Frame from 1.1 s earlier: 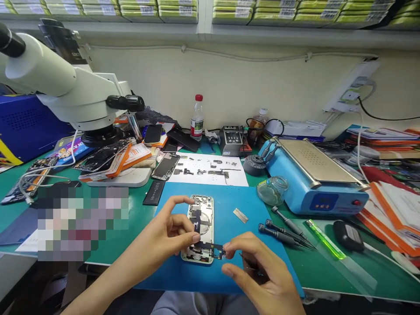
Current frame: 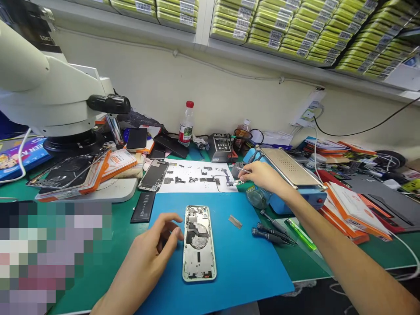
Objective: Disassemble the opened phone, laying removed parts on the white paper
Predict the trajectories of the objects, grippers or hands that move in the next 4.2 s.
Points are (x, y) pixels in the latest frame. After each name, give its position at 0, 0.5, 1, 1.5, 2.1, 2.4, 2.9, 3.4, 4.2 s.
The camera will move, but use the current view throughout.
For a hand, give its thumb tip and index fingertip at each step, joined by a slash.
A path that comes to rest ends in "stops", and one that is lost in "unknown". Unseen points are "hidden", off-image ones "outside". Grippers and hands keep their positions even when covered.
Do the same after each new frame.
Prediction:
metal tweezers: hidden (239, 176) (240, 179) (258, 207) (239, 189) (239, 188) (240, 190) (253, 214) (250, 228)
left hand: (179, 226)/(180, 223) (181, 231)/(183, 227) (181, 230)/(182, 226) (176, 227)/(167, 250) (177, 224)/(167, 247) (176, 225)/(167, 248) (176, 224)/(168, 247) (169, 221)/(168, 221) (209, 258)/(206, 226)
right hand: (236, 177)/(238, 172) (235, 183)/(237, 178) (233, 182)/(235, 175) (252, 198)/(245, 194) (242, 190)/(235, 184) (243, 190)/(236, 184) (242, 189)/(234, 184) (249, 209)/(244, 194) (248, 215)/(234, 208)

